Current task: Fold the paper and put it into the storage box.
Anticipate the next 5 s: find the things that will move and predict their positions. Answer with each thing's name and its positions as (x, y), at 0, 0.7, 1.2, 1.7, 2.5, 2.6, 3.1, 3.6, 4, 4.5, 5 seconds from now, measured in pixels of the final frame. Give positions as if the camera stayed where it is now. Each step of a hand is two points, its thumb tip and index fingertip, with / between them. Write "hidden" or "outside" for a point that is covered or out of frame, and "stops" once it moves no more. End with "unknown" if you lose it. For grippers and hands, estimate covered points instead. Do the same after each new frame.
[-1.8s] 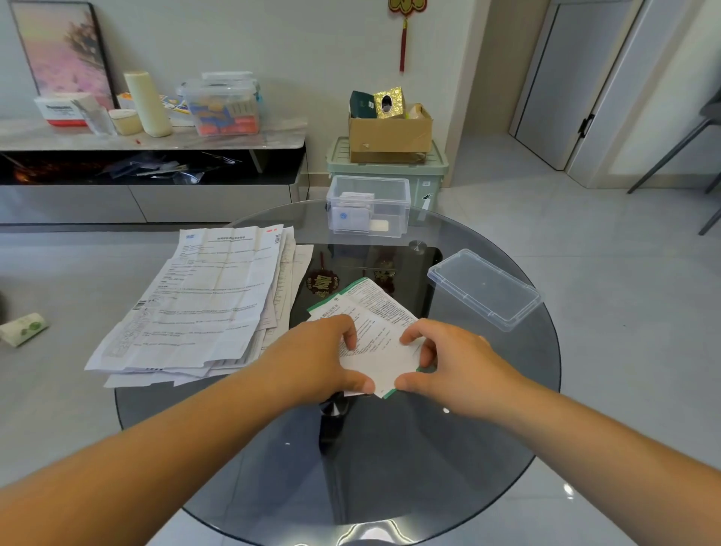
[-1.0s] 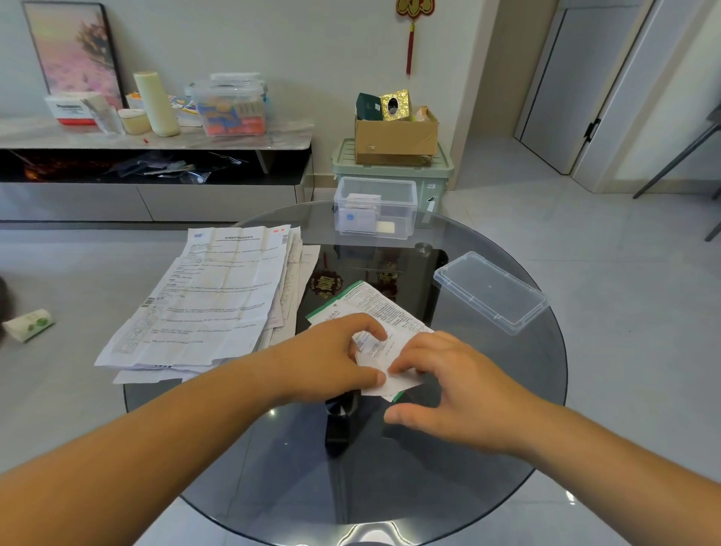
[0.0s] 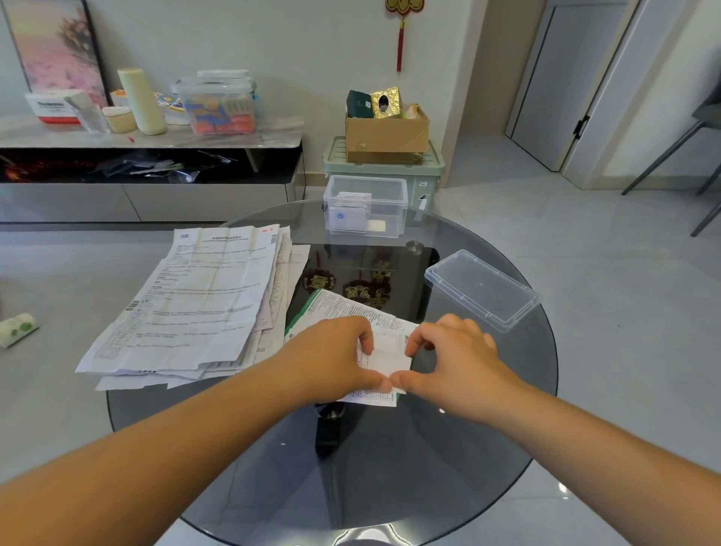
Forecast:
small white folded leaflet: (385, 356) (388, 326) (369, 161) (363, 180) (360, 190) (361, 189) (360, 193) hidden hidden hidden hidden
white printed leaflet: (336, 376) (336, 376) (336, 376) hidden hidden hidden hidden (352, 385) (361, 381) (364, 375) (369, 369)
left hand: (391, 382)/(373, 349) (395, 321)/(384, 324) (370, 220)/(356, 185) (374, 225)/(368, 200) (368, 225)/(369, 195) (368, 226)/(370, 196) (364, 222)/(367, 184) (367, 348)/(366, 326) (401, 445)/(398, 388) (377, 453)/(368, 442) (341, 395)/(337, 405)
right hand: (382, 373)/(403, 352) (391, 321)/(396, 323) (381, 159)/(381, 168) (369, 177)/(371, 178) (369, 183)/(361, 188) (372, 179)/(360, 184) (385, 172)/(372, 171) (367, 374)/(352, 342) (379, 438)/(367, 388) (402, 451)/(390, 411) (389, 417)/(387, 398)

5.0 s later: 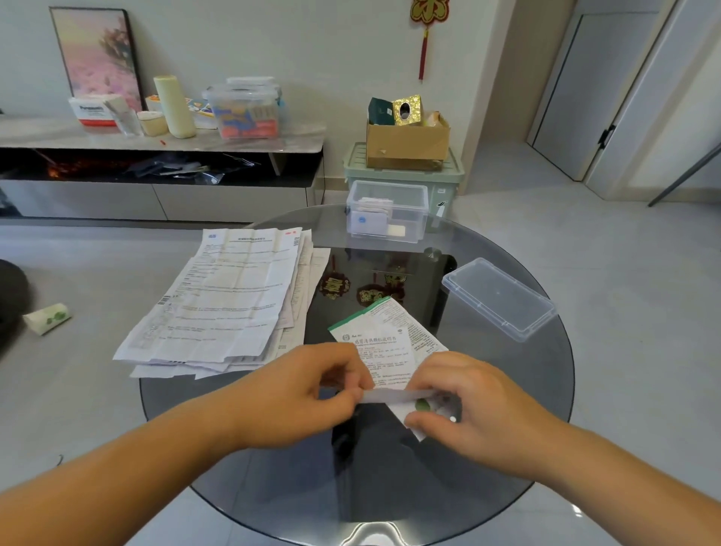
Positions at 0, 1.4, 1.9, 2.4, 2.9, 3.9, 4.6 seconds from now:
white printed leaflet: (383, 371) (379, 362) (389, 344) (401, 337) (394, 365) (397, 372) (395, 318)
left hand: (359, 393)/(355, 402) (389, 385)/(367, 339) (379, 326)/(362, 340) (386, 359)/(379, 339) (393, 372)/(373, 365) (396, 380)/(389, 352) (396, 290)/(395, 293)
right hand: (403, 417)/(402, 399) (394, 366)/(391, 346) (403, 346)/(407, 299) (414, 328)/(412, 325) (396, 365)/(400, 343) (402, 380)/(401, 350) (401, 302)/(403, 300)

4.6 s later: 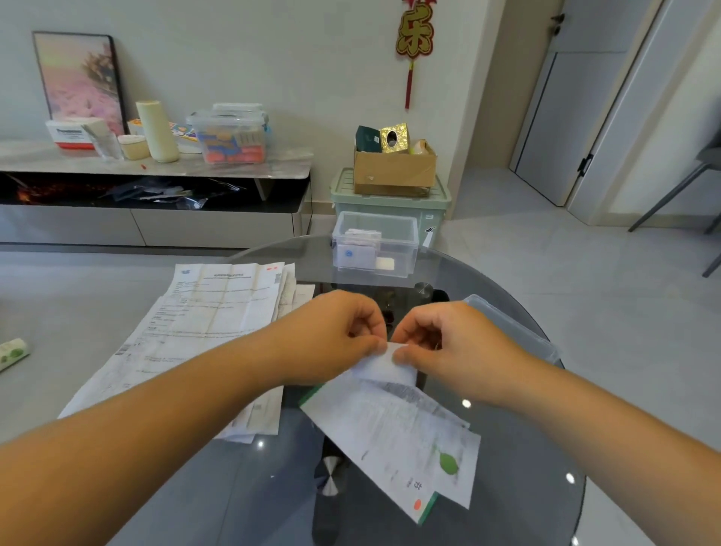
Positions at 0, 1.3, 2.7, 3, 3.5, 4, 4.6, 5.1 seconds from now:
white printed leaflet: (385, 365) (371, 219) (373, 235) hidden hidden hidden hidden hidden
white leaflet with green leaf logo: (430, 445) (430, 445) (430, 445) (430, 445) (414, 457) (408, 474) (407, 484) (391, 467)
green-edged leaflet: (377, 433) (377, 433) (377, 433) (377, 433) (381, 406) (382, 424) (390, 483) (390, 483)
left hand: (386, 342)/(385, 346) (378, 265)/(373, 237) (374, 268)/(380, 223) (378, 266)/(377, 239) (392, 471)/(390, 430) (406, 541)/(395, 431) (401, 499)/(392, 429) (403, 492)/(404, 433)
right hand: (392, 355)/(394, 353) (382, 211)/(381, 215) (384, 220)/(372, 219) (392, 251)/(383, 256) (405, 510)/(382, 447) outside/(394, 467) (408, 541)/(391, 461) (400, 466)/(404, 469)

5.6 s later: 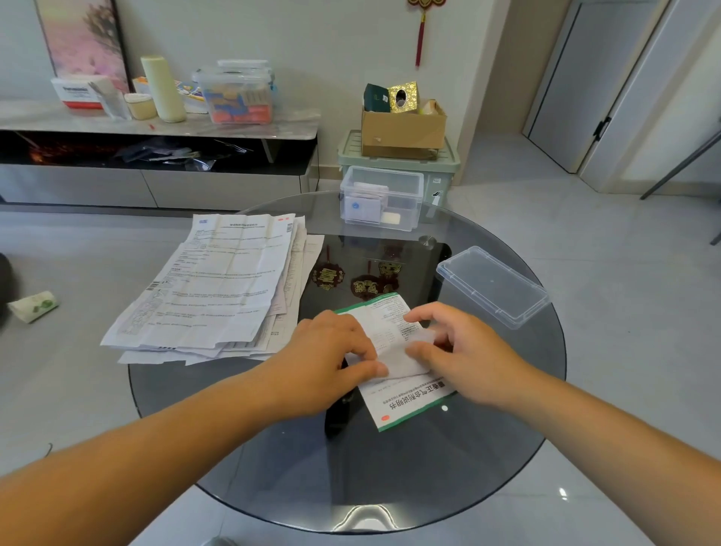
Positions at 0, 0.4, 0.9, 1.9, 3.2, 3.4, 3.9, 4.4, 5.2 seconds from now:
white leaflet with green leaf logo: (394, 352) (382, 338) (381, 349) (378, 355) (396, 357) (396, 358) (394, 350) (452, 330) (453, 328)
green-edged leaflet: (392, 366) (388, 357) (395, 359) (395, 359) (395, 359) (395, 359) (395, 359) (393, 390) (385, 395)
left hand: (389, 368)/(377, 373) (386, 359)/(379, 297) (392, 373)/(386, 324) (373, 328)/(366, 314) (376, 367)/(356, 348) (371, 365)/(357, 348) (393, 385)/(364, 343) (366, 397)/(383, 353) (378, 468)/(373, 385)
right hand: (407, 343)/(402, 318) (374, 351)/(396, 295) (380, 389)/(381, 353) (378, 385)/(385, 353) (402, 371)/(423, 341) (409, 374)/(420, 345) (401, 355)/(415, 351) (466, 330)/(462, 319) (402, 454)/(387, 389)

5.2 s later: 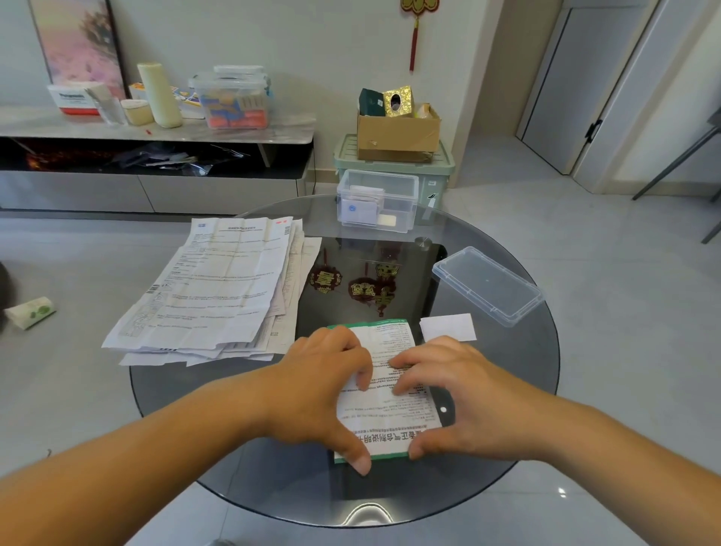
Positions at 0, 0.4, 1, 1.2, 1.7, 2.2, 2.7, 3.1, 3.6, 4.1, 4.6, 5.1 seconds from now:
green-edged leaflet: (383, 391) (379, 364) (373, 345) (371, 354) (367, 355) (372, 374) (381, 369) (388, 367) (387, 373) (383, 380) (384, 386) (396, 371)
left hand: (377, 464)/(372, 383) (376, 375)/(359, 375) (362, 320)/(350, 355) (375, 310)/(363, 322) (364, 370)/(373, 333) (363, 369)/(361, 345) (361, 355)/(369, 364) (376, 385)/(344, 392) (380, 385)/(344, 364) (381, 400)/(387, 339) (373, 372)/(365, 362) (384, 391)/(381, 401)
right hand: (400, 449)/(385, 387) (392, 416)/(389, 365) (391, 350)/(385, 343) (386, 333)/(388, 317) (385, 365)/(371, 358) (392, 409)/(371, 383) (379, 445)/(373, 373) (389, 376)/(396, 353) (398, 390)/(403, 348) (398, 399)/(392, 381) (372, 444)/(376, 382) (397, 367)/(389, 364)

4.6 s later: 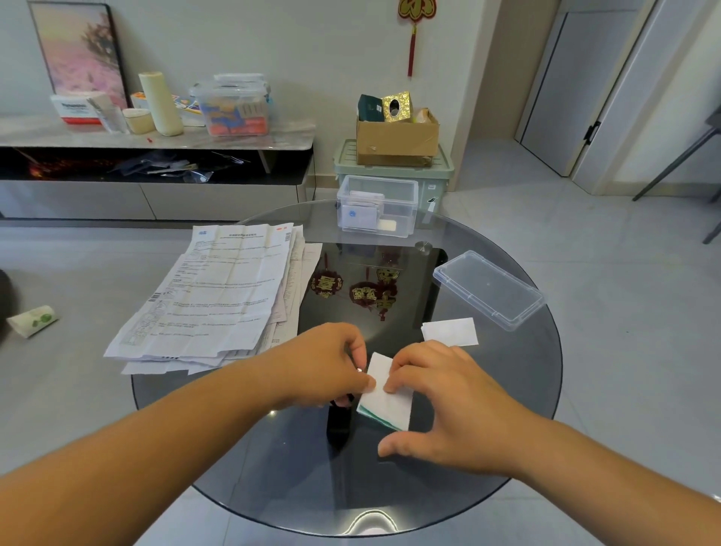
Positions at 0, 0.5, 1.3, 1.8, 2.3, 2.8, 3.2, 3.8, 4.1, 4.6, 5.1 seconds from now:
white leaflet with green leaf logo: (449, 332) (449, 332) (449, 332) (454, 338) (452, 336) (422, 301) (385, 177) (376, 174) (375, 176) (375, 177) (377, 183)
green-edged leaflet: (386, 393) (398, 377) (407, 401) (448, 336) (448, 338) (421, 307) (387, 183) (378, 178) (377, 179) (377, 180) (378, 186)
left hand: (375, 378)/(367, 368) (386, 397)/(383, 407) (398, 407)/(387, 391) (445, 342)/(433, 312) (441, 352)/(431, 338) (422, 302)/(416, 301) (390, 203)/(377, 181) (378, 231)/(369, 193) (377, 236)/(365, 206) (382, 229)/(368, 206) (382, 227)/(371, 205)
right hand: (375, 451)/(378, 388) (399, 373)/(391, 370) (404, 408)/(408, 392) (445, 338)/(452, 337) (443, 358)/(453, 336) (426, 299)/(426, 296) (399, 177)/(392, 179) (392, 172)/(386, 178) (388, 175)/(384, 180) stops

